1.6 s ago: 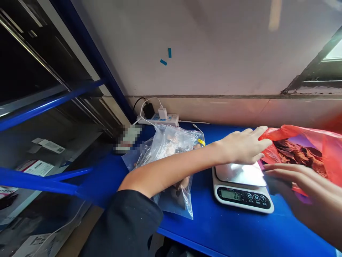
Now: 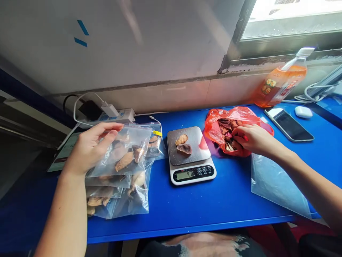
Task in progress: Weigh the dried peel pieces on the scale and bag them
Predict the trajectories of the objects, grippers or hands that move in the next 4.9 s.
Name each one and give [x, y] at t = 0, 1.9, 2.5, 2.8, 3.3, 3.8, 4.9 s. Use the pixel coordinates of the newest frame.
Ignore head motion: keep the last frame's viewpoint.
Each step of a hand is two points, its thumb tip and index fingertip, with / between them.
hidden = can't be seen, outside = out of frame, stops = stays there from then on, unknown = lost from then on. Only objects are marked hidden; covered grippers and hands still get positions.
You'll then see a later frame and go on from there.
pale curled dried peel piece: hidden hidden [233, 146] [233, 140] [196, 149] stops
left hand: [117, 132]/[121, 127] [120, 142]/[124, 138] [121, 142]/[125, 138] [120, 143]/[125, 138] [120, 144]/[125, 140] [123, 146]/[128, 141] [122, 147]/[127, 142]
right hand: [237, 138]/[233, 138] [238, 143]/[235, 145] [222, 148]/[228, 148] [234, 150]/[235, 148] [210, 146]/[209, 140] [225, 139]/[221, 134] [251, 131]/[252, 128]

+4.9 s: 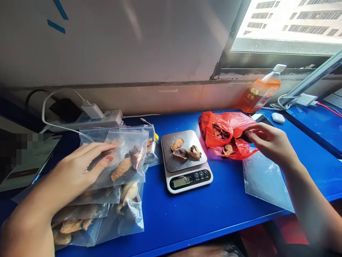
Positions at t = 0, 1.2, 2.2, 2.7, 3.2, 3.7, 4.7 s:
small flat dried peel piece: hidden hidden hidden hidden hidden [252, 123] [245, 118]
left hand: [111, 154]/[117, 148] [225, 161]/[225, 157] [206, 130]/[204, 128] [199, 131]/[198, 129] [187, 130]/[186, 127] [178, 129]/[178, 125] [124, 146]/[127, 141]
right hand: [243, 134]/[244, 132] [237, 141]/[238, 144] [242, 142]/[243, 147] [233, 137]/[235, 140] [229, 135]/[228, 137] [251, 132]/[249, 131] [245, 122]/[244, 117]

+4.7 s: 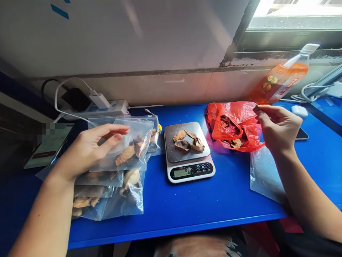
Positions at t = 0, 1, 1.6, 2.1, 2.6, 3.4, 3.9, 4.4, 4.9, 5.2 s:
clear zip bag: [266, 175] [266, 175] [266, 175] [266, 175] [269, 178] outside [188, 241] [198, 230] [197, 221] [202, 226]
pale curled dried peel piece: [197, 145] [197, 145] [197, 145] [197, 145] [197, 145] [197, 145] [197, 145] [197, 145] [200, 153] [208, 227]
small flat dried peel piece: [258, 109] [193, 135] stops
left hand: [126, 135]/[130, 130] [129, 142]/[133, 137] [128, 143]/[133, 137] [127, 153]/[134, 143] [147, 211]/[158, 196] [205, 250]/[211, 253] [164, 232]/[183, 243] [166, 235]/[180, 251] [173, 211]/[188, 222] [178, 204]/[188, 214]
right hand: [257, 113]/[257, 108] [241, 124]/[237, 118] [272, 126]/[264, 125] [272, 151]/[268, 141] [274, 151]/[269, 146] [221, 237]/[219, 251] [211, 240]/[206, 250] [209, 175]/[207, 166] [203, 163]/[201, 154] [206, 139]/[205, 132]

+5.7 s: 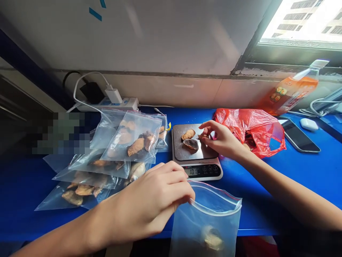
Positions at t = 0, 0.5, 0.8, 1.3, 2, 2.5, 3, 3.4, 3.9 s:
clear zip bag: [206, 223] [196, 226] [193, 226] [190, 219] [184, 200] [197, 215] hidden hidden [103, 217]
orange-brown dried peel piece: [188, 135] [188, 135] [188, 135] [188, 135] [179, 186] [197, 195] [196, 168] [184, 166] [137, 190]
dark curved dried peel piece: [190, 145] [190, 145] [191, 147] [183, 224] [176, 234] [186, 237] [189, 231] hidden outside
pale curled dried peel piece: [212, 239] [200, 251] [195, 250] [195, 252] [196, 243] [211, 256] outside hidden outside
small flat dried peel piece: [201, 136] [191, 180] [172, 256] outside hidden hidden hidden hidden hidden
left hand: [182, 195]/[192, 210] [174, 192]/[182, 206] [172, 191]/[179, 202] [173, 180]/[179, 185] [166, 169]/[173, 168] [175, 174]/[167, 160] unknown
right hand: [202, 137]/[199, 131] [208, 172]/[201, 167] [196, 151]/[196, 153] [203, 143]/[196, 136] [207, 169]/[198, 167] [213, 179]/[208, 159] unknown

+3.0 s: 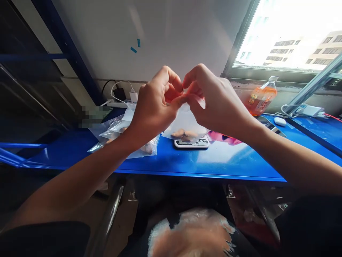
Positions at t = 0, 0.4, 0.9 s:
clear zip bag: [185, 120] [178, 107] [146, 113]
orange-brown dried peel piece: [188, 133] [180, 124] [151, 136]
dark curved dried peel piece: [179, 133] [169, 120] [140, 137]
pale curled dried peel piece: [192, 136] [183, 122] [158, 138]
left hand: [191, 98]/[182, 91] [163, 87]/[154, 100] [114, 82]/[92, 93]
right hand: [189, 102]/[181, 90] [195, 90]/[186, 84] [234, 98]/[235, 89]

